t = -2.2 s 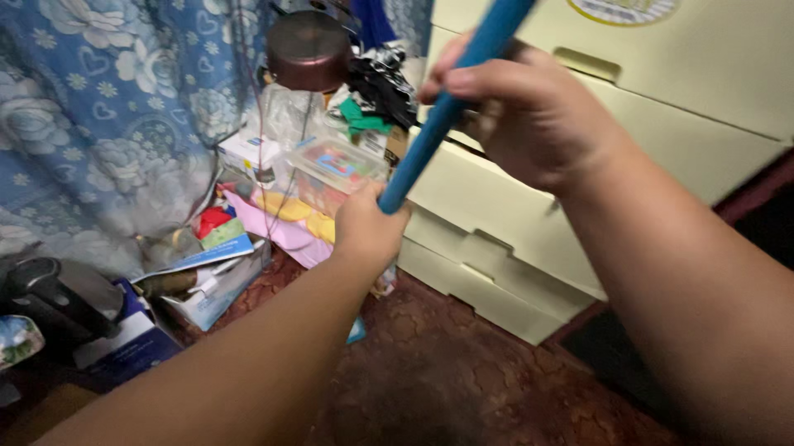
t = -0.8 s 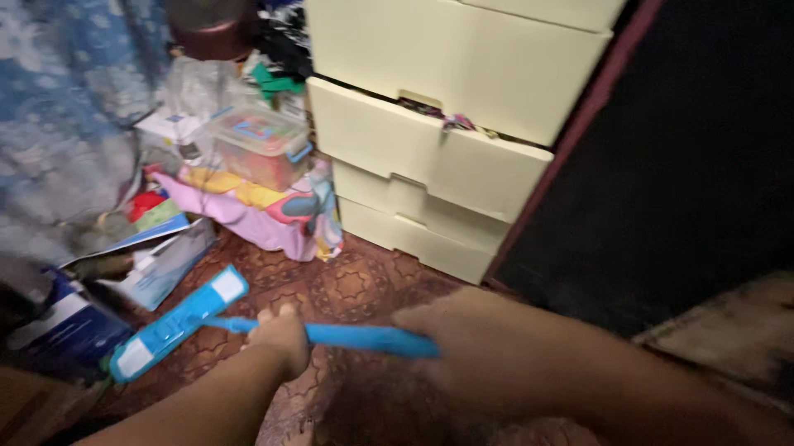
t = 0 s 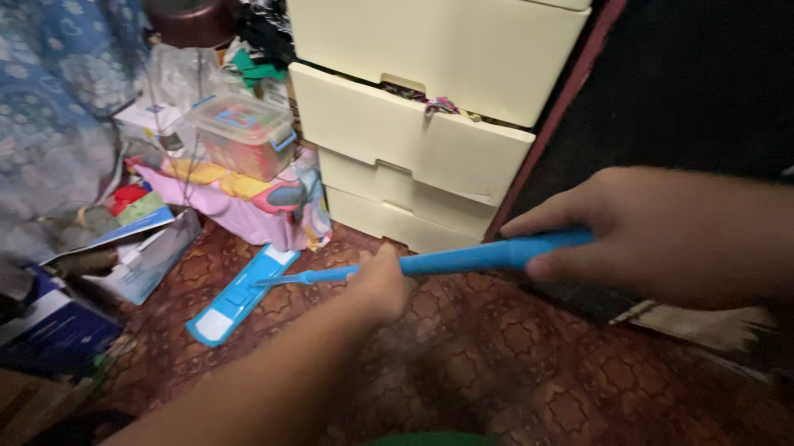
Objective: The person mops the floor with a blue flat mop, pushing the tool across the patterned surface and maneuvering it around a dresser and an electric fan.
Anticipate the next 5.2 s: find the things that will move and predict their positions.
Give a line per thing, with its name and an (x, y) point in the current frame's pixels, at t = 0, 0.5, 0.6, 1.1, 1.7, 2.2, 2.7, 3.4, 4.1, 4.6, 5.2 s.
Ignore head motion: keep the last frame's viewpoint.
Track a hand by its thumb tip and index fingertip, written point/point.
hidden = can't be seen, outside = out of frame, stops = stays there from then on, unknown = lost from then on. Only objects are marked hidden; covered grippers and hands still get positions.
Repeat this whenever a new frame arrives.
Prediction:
blue flat mop: (347, 273) (279, 245) (275, 227) (274, 237) (243, 258) (303, 253) (244, 306) (457, 298) (401, 336) (298, 380) (573, 394)
left hand: (415, 285)/(390, 263) (341, 289)/(306, 249) (326, 291)/(286, 254) (344, 287)/(282, 242) (312, 295)/(244, 250) (321, 266)/(313, 245) (268, 309)/(257, 294) (460, 308)/(428, 288) (386, 339)/(384, 333) (302, 381)/(286, 362) (548, 387)/(516, 375)
right hand: (537, 277)/(533, 252) (369, 270)/(358, 261) (363, 231)/(356, 226) (358, 246)/(351, 230) (329, 272)/(320, 262) (384, 255)/(380, 231) (295, 353)/(299, 335) (664, 322)/(627, 291) (567, 332)/(577, 333) (433, 438)/(425, 416) outside

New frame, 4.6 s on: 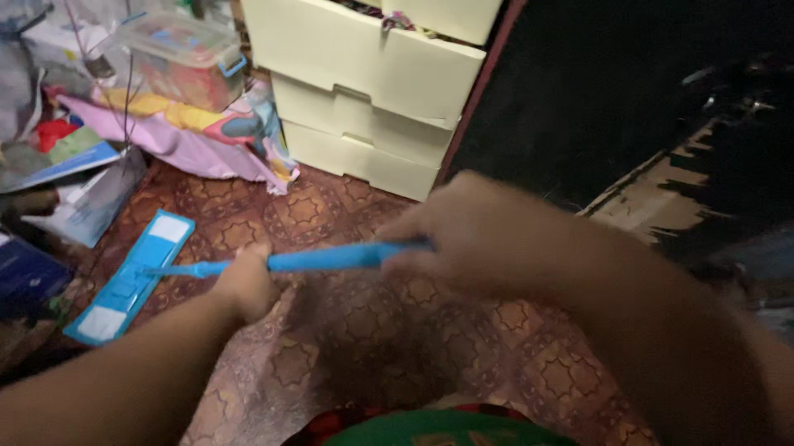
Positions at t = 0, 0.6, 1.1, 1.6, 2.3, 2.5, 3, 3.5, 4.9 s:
blue flat mop: (279, 263) (528, 266) (664, 280) (486, 224) (620, 227) (631, 229) (575, 241) (638, 282) (491, 237)
left hand: (287, 281)/(271, 265) (511, 277)/(484, 270) (641, 306)/(613, 284) (460, 252)/(440, 219) (581, 252)/(561, 226) (595, 250)/(582, 226) (519, 251)/(514, 242) (600, 302)/(593, 294) (463, 255)/(451, 242)
right hand: (392, 272)/(389, 266) outside/(793, 235) outside (619, 261)/(603, 247) outside outside outside outside (630, 277)/(610, 239)

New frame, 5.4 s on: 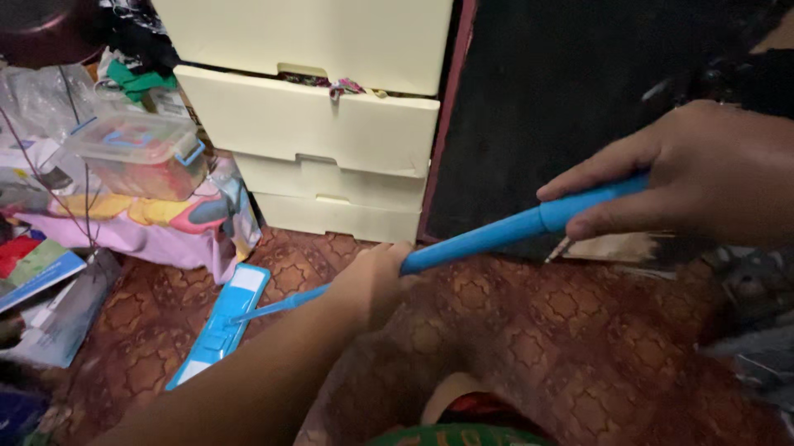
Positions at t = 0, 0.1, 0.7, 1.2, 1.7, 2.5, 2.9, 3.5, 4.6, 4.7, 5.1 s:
blue flat mop: (412, 263) (387, 257) (264, 192) (250, 162) (245, 123) (242, 91) (244, 99) (215, 136) (252, 164) (256, 158) (298, 149)
left hand: (419, 279)/(410, 267) (389, 280)/(380, 268) (275, 230)/(261, 217) (262, 198)/(259, 200) (267, 151)/(258, 154) (272, 122)/(257, 127) (273, 129)/(261, 134) (250, 169)/(233, 174) (269, 206)/(258, 192) (268, 205)/(257, 193) (319, 175)/(307, 177)
right hand: (588, 237)/(574, 206) (534, 228)/(525, 205) (339, 147)/(330, 146) (308, 88)/(301, 91) (327, 22)/(326, 25) outside outside (275, 24)/(281, 33) (313, 119)/(305, 122) (308, 117)/(301, 117) (403, 89)/(387, 86)

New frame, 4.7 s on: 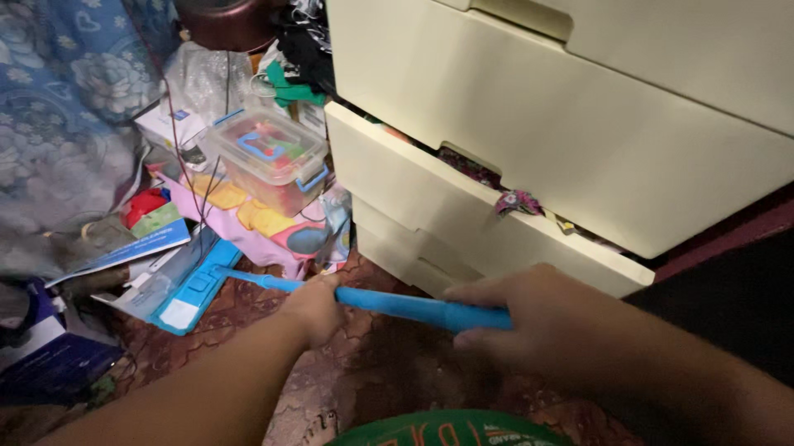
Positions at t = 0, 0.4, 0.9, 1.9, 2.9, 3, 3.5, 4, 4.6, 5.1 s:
blue flat mop: (347, 296) (404, 302) (345, 297) (379, 299) (393, 301) (366, 308) (366, 314) (498, 301) (440, 304) (351, 273)
left hand: (341, 319)/(334, 298) (415, 321)/(399, 312) (337, 310)/(339, 296) (371, 324)/(362, 315) (396, 317)/(391, 310) (359, 327)/(353, 312) (361, 339)/(345, 309) (497, 324)/(470, 321) (437, 326)/(424, 317) (363, 296)/(361, 271)
right hand: (451, 352)/(433, 316) (608, 331)/(568, 284) (485, 324)/(476, 315) (560, 309)/(535, 285) (597, 247)/(601, 283) (524, 284)/(523, 312) (542, 354)/(524, 328) (733, 282)/(720, 269) (675, 275)/(684, 273) (453, 287)/(462, 281)

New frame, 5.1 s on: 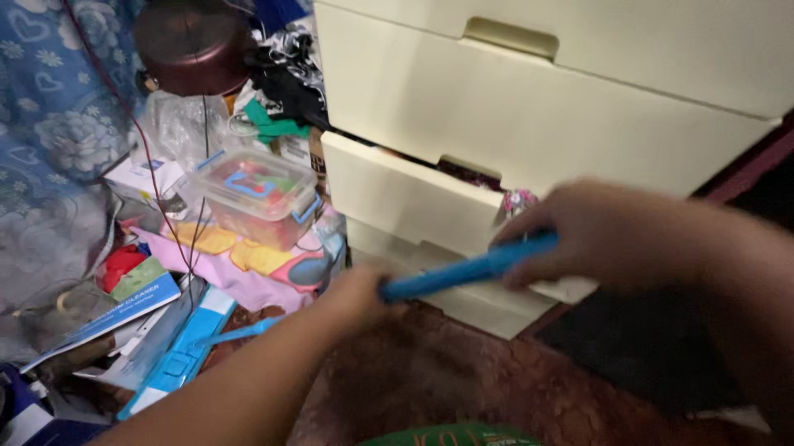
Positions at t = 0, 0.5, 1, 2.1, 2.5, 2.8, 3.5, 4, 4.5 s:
blue flat mop: (391, 291) (426, 337) outside outside outside outside outside outside outside
left hand: (398, 313)/(391, 290) (437, 345)/(418, 336) outside outside outside outside outside outside outside
right hand: (506, 285)/(507, 279) (548, 367)/(540, 329) outside outside outside outside unknown

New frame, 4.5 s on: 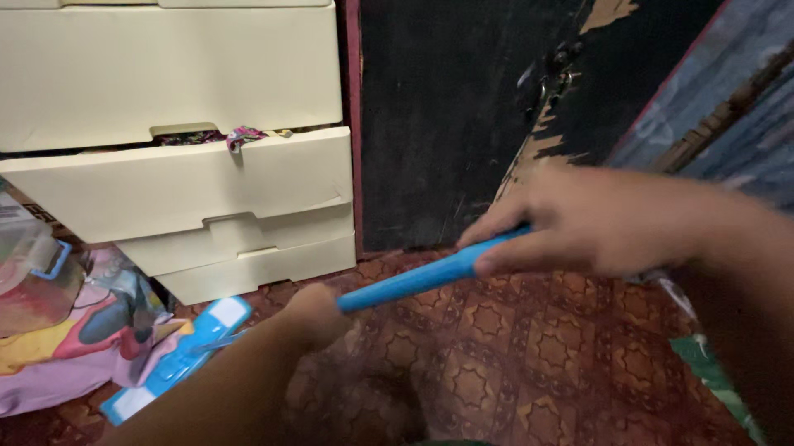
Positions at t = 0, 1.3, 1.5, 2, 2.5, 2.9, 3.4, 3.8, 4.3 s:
blue flat mop: (349, 302) (440, 292) (354, 327) (191, 398) (204, 393) (353, 343) (582, 261) (484, 281) (317, 389)
left hand: (348, 320)/(340, 323) (442, 313)/(421, 318) (361, 343)/(345, 350) (215, 406)/(194, 395) (227, 413)/(210, 397) (358, 354)/(326, 353) (589, 277)/(557, 277) (465, 298)/(460, 295) (306, 411)/(300, 404)
right hand: (472, 277)/(474, 263) (637, 215)/(616, 195) (511, 258)/(496, 244) (279, 380)/(267, 370) (344, 333)/(325, 313) (586, 216)/(571, 200) outside (760, 174)/(749, 163) (492, 339)/(470, 325)

